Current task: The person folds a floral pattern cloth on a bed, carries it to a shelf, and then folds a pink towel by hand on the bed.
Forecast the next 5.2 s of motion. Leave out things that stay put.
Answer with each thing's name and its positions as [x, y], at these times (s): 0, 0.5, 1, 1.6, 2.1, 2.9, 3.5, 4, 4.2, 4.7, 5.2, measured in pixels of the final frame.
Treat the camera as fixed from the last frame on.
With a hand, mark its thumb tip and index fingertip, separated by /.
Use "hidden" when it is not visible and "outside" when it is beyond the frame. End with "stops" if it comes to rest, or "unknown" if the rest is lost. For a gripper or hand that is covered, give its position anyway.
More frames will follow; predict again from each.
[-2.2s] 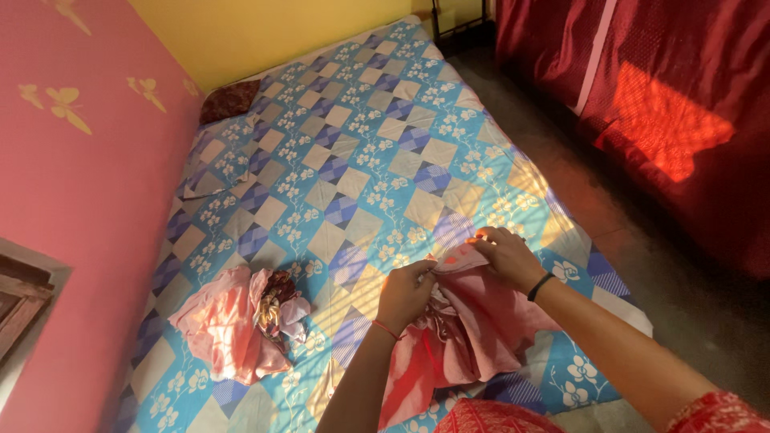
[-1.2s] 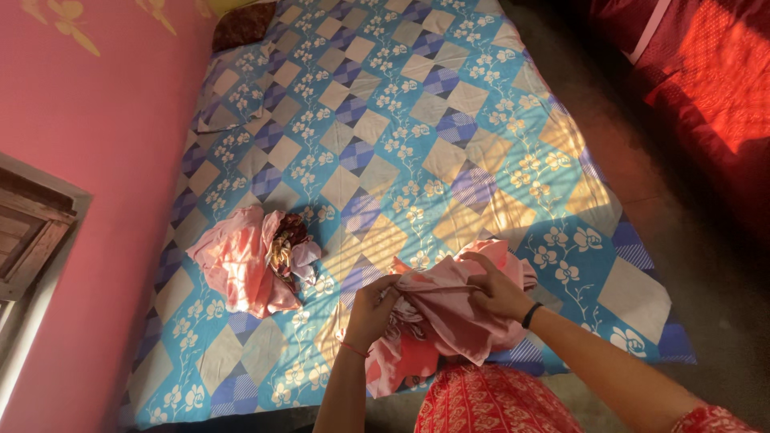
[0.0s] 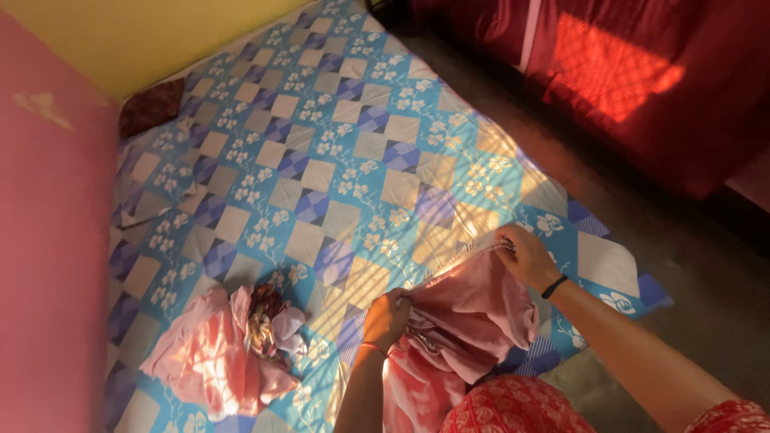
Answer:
pink fringed towel: [464, 322] [486, 362] outside outside outside outside outside [542, 298] [474, 255] [498, 318] [510, 316]
left hand: [407, 299]/[408, 293] [491, 301]/[499, 292] outside outside outside outside outside [359, 275]/[319, 270] [300, 307]/[276, 310] [476, 343]/[461, 330] [539, 337]/[542, 342]
right hand: [498, 247]/[498, 236] [517, 313]/[505, 286] outside outside outside outside outside [505, 98]/[511, 96] [499, 49]/[498, 51] [540, 277]/[532, 271] [570, 313]/[562, 306]

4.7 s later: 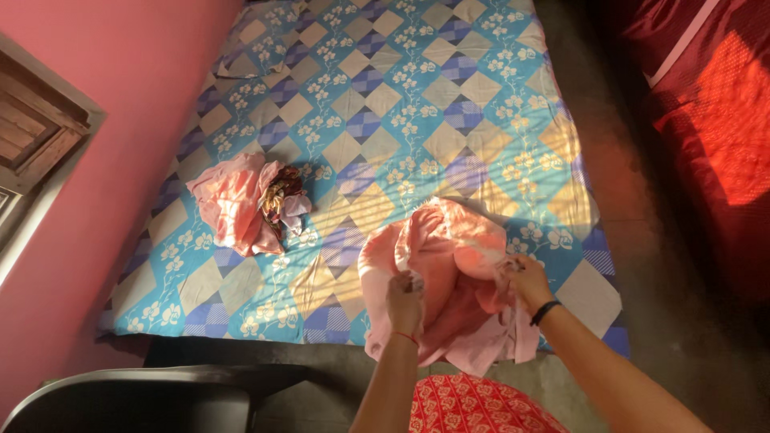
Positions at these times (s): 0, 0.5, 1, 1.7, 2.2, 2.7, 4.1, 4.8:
pink fringed towel: [448, 279] [456, 281] [452, 279] [442, 280] [446, 282] [448, 287] [468, 308] [477, 300]
left hand: [415, 286]/[411, 271] [469, 310]/[471, 316] [467, 317]/[474, 312] [473, 295]/[472, 288] [490, 318]/[497, 305] [520, 332]/[530, 320] [445, 263]/[456, 257] [474, 299]/[483, 291]
right hand: [506, 268]/[504, 260] [506, 304]/[504, 296] [480, 314]/[481, 309] [500, 336]/[495, 331] [544, 343]/[532, 330] [555, 342]/[548, 329] [610, 340]/[602, 327] [605, 342]/[600, 327]

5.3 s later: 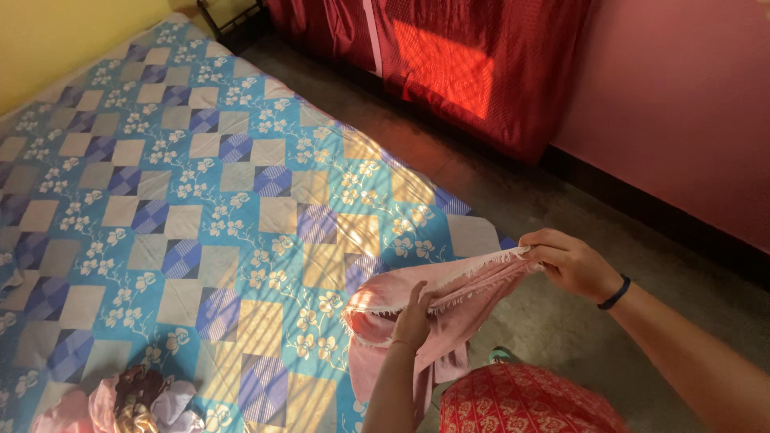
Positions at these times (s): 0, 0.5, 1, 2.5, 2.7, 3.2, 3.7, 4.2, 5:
pink fringed towel: [436, 310] [437, 314] [441, 322] [453, 312] [432, 305] [429, 313] [438, 315] [439, 315] [453, 319]
left hand: [424, 314]/[432, 296] [420, 306]/[421, 273] [433, 311]/[427, 283] [447, 296]/[451, 299] [468, 305]/[469, 289] [466, 316]/[470, 304] [474, 292]/[471, 277] [464, 282]/[460, 280] [445, 308]/[451, 298]
right hand: [537, 264]/[527, 258] [539, 263]/[532, 261] [540, 281]/[534, 275] [573, 267]/[563, 263] [572, 265]/[564, 261] [569, 259]/[560, 255] [571, 276]/[561, 272] [583, 273]/[571, 270] [573, 269]/[563, 265]

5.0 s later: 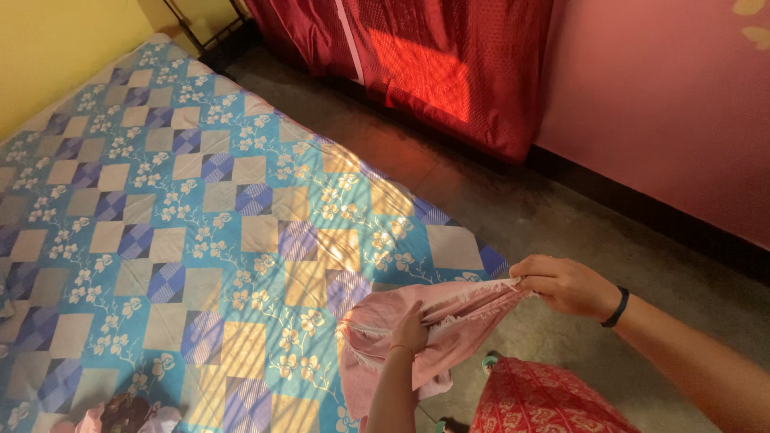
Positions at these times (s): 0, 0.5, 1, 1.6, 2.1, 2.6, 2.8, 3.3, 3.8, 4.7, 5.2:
pink fringed towel: [423, 339] [421, 316] [406, 318] [378, 333] [396, 430] outside [538, 428] outside outside outside outside
left hand: [422, 325]/[429, 313] [343, 286]/[344, 276] [322, 338]/[327, 344] [275, 357]/[268, 360] [350, 371]/[343, 377] outside outside outside outside outside outside
right hand: [532, 289]/[521, 287] [540, 247]/[525, 238] [498, 211]/[486, 199] [464, 178]/[454, 165] [382, 361]/[361, 330] [480, 382]/[472, 374] [567, 318]/[545, 303] [656, 294]/[644, 285] [638, 317]/[613, 295] [598, 360]/[586, 344] [611, 401]/[582, 385]

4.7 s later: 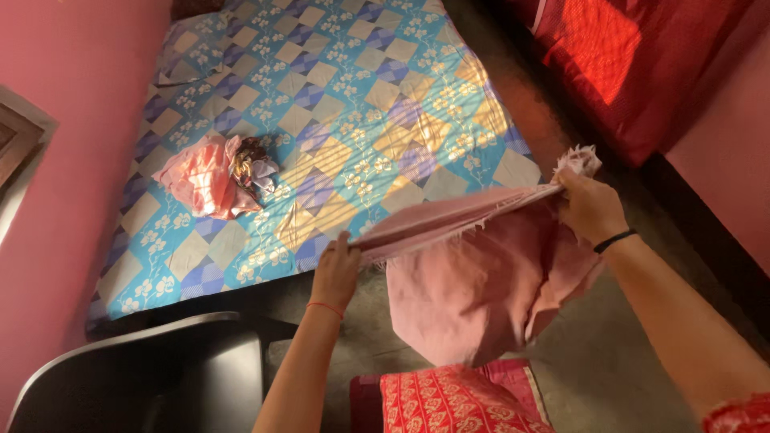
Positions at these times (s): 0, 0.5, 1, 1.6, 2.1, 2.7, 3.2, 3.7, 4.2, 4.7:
pink fringed towel: [475, 271] [460, 282] [419, 267] [376, 303] [364, 284] [402, 289] [389, 307] [398, 321] [439, 311] [403, 160]
left hand: [351, 256]/[353, 252] [329, 296]/[327, 286] [298, 208]/[295, 210] [384, 240]/[384, 221] [359, 296]/[338, 281] [305, 261]/[314, 236] [284, 300]/[296, 285] [306, 328]/[314, 321] [310, 289]/[323, 278] [287, 111]/[299, 102]
right hand: [561, 198]/[560, 180] [550, 215]/[539, 200] [511, 111]/[502, 104] [391, 246]/[385, 222] [406, 245]/[386, 236] [479, 199]/[466, 189] [470, 238]/[454, 221] [484, 243]/[474, 239] [526, 212]/[501, 203] [475, 52]/[460, 43]

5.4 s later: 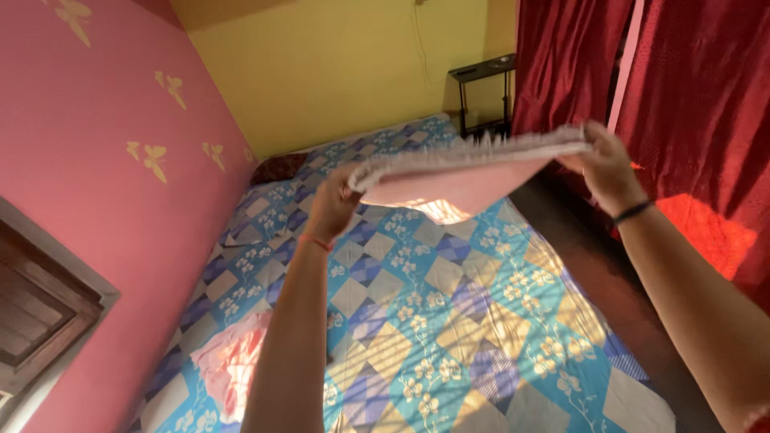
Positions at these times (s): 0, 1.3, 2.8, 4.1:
pink fringed towel: [463, 180] [476, 375] [464, 331] [467, 331]
left hand: [367, 190]/[366, 170] outside [413, 301]/[409, 303] [441, 306]/[439, 295]
right hand: [569, 146]/[565, 145] [559, 432]/[558, 423] [495, 280]/[500, 280] [481, 290]/[488, 290]

